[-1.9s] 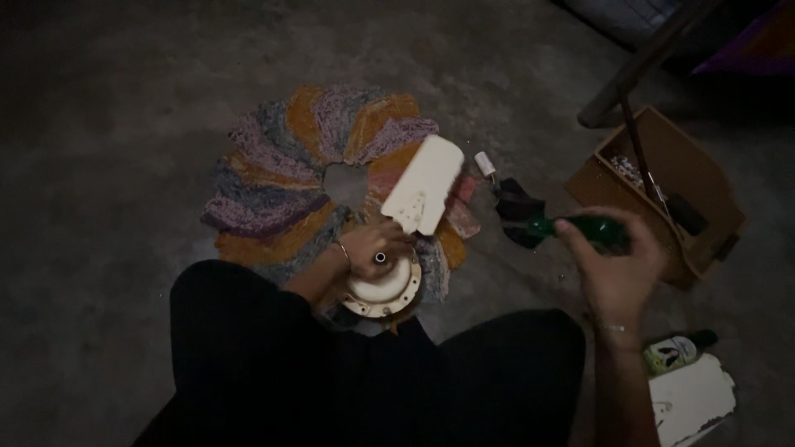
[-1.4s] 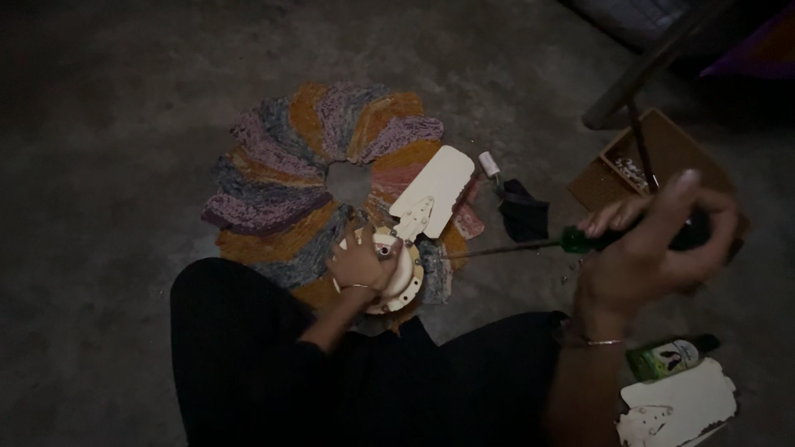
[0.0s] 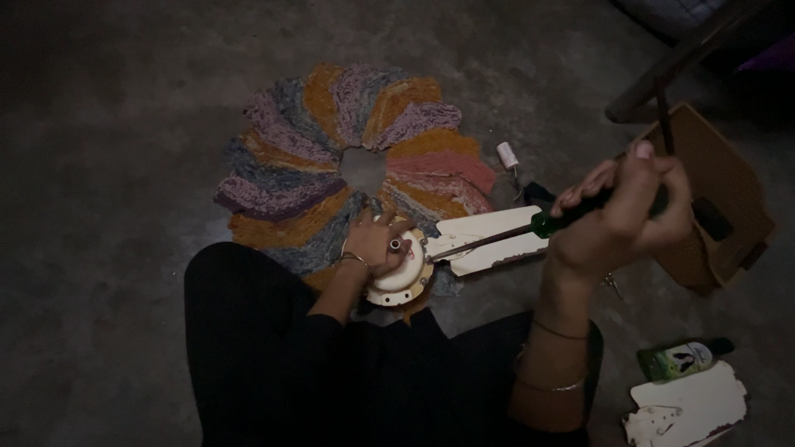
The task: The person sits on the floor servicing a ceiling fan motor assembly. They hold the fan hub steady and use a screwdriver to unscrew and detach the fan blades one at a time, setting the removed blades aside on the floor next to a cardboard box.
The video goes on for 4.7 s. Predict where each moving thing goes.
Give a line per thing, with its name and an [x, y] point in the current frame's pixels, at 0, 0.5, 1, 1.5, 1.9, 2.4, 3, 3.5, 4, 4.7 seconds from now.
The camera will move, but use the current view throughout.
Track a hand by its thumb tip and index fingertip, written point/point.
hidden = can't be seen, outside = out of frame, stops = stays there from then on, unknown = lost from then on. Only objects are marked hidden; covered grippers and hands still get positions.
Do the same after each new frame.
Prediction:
green-handled screwdriver: [540, 225] [537, 203] [547, 207] [511, 200] [514, 191] [544, 183] [523, 176] [512, 181] [515, 189] [519, 182]
right hand: [650, 148]/[617, 187] [622, 126]/[609, 146] [632, 143]/[618, 160] [575, 138]/[572, 146] [594, 113]/[573, 119] [670, 124]/[633, 107] [616, 107]/[595, 99] [595, 118]/[581, 103] [585, 122]/[596, 130] [570, 105]/[598, 106]

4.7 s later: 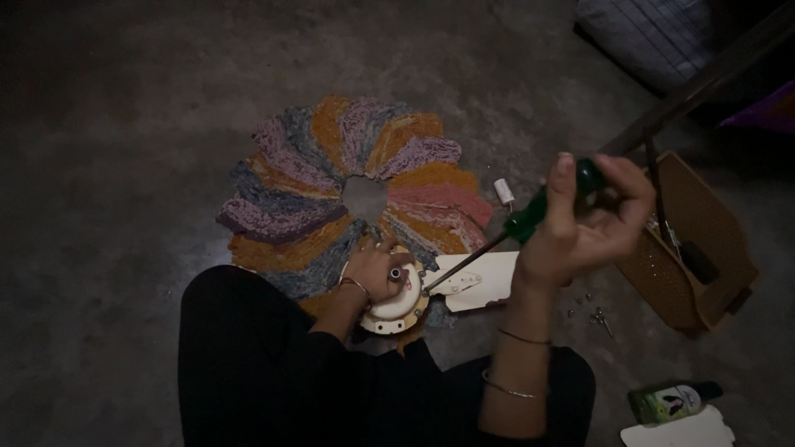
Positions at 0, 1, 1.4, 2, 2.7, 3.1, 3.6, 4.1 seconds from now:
green-handled screwdriver: [518, 226] [513, 227] [508, 217] [507, 212] [508, 207] [512, 218] [514, 225] [505, 224]
right hand: [567, 159]/[593, 161] [600, 191]/[590, 173] [570, 161]/[578, 144] [556, 162]/[571, 143] [578, 163]/[592, 145] [558, 156]/[590, 160] [559, 170]/[584, 165] [551, 161]/[559, 149]

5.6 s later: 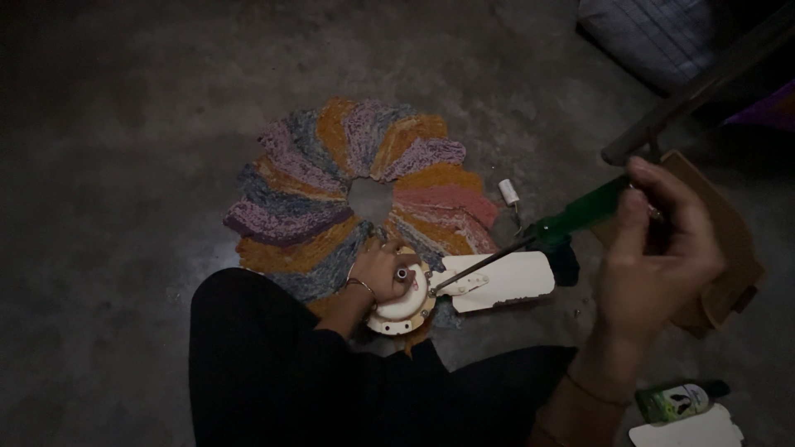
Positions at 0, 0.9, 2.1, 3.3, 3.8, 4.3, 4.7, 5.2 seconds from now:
green-handled screwdriver: [544, 232] [535, 221] [589, 230] [569, 246] [564, 242] [528, 206] [511, 174] [460, 121]
left hand: [404, 278]/[416, 264] [405, 276]/[416, 264] [410, 293]/[414, 263] [427, 268]/[441, 260] [427, 274]/[437, 264] [435, 233]/[437, 232] [451, 222]/[455, 235] [555, 292]/[554, 294]
right hand: [630, 182]/[635, 170] [562, 195]/[615, 152] [623, 223]/[697, 218] [599, 245]/[663, 232] [588, 239]/[653, 220] [537, 184]/[594, 149] [512, 143]/[561, 97] [456, 139]/[480, 82]

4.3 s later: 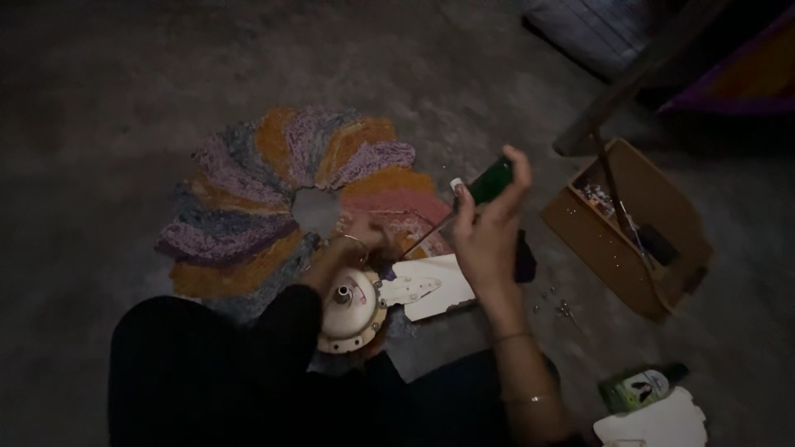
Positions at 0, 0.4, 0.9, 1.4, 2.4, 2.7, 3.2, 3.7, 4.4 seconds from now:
green-handled screwdriver: [457, 210] [445, 176] [385, 125] [445, 143] [472, 238] [471, 234] [466, 232] [458, 229] [456, 208]
left hand: [391, 240]/[393, 237] [405, 227]/[409, 240] [515, 290]/[514, 291] [388, 299]/[384, 274] [345, 251]/[335, 271] [346, 251]/[336, 270] [345, 249]/[335, 268] [348, 249]/[338, 271] [356, 251]/[336, 278]
right hand: [467, 185]/[513, 146] [445, 143]/[483, 93] [386, 143]/[397, 82] [436, 123]/[452, 103] [562, 160]/[534, 183] [556, 162]/[531, 182] [543, 162]/[520, 173] [525, 154]/[505, 169] [522, 127]/[505, 150]

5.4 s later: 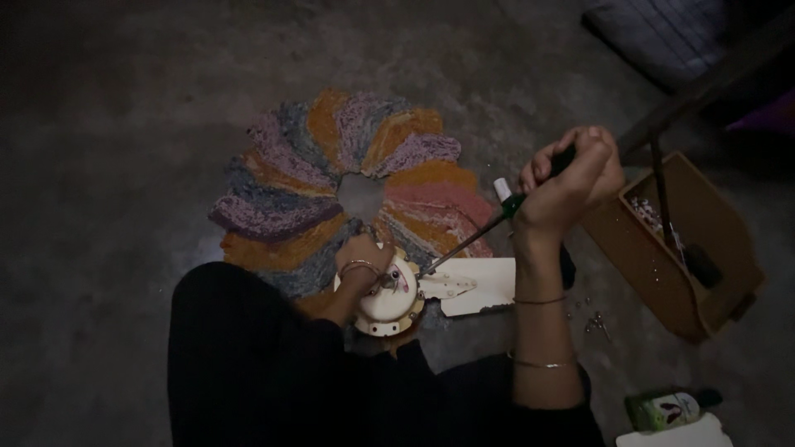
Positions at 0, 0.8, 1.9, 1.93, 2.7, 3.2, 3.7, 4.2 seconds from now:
green-handled screwdriver: [511, 207] [492, 191] [503, 193] [503, 193] [480, 190] [493, 191] [506, 205] [499, 207]
right hand: [602, 130]/[567, 150] [556, 112]/[535, 118] [579, 118]/[566, 122] [584, 119]/[568, 123] [504, 115]/[535, 120] [574, 120]/[546, 106] [566, 130]/[577, 127] [561, 132]/[577, 135]

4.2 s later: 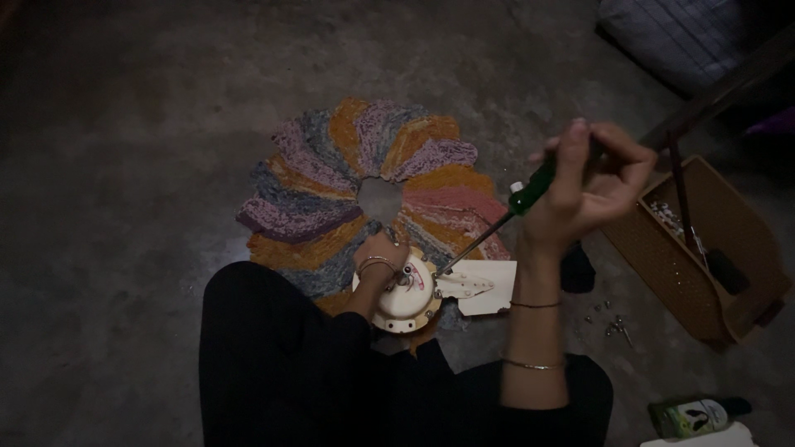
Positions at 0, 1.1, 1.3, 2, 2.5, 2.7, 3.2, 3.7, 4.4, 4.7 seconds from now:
right hand: [582, 128]/[597, 131] [597, 133]/[602, 121] [608, 137]/[598, 120] [586, 126]/[598, 117] [577, 130]/[592, 125] [608, 138]/[612, 128] [593, 131]/[599, 128] [575, 124]/[594, 124] [586, 121]/[594, 109] [601, 128]/[599, 118]

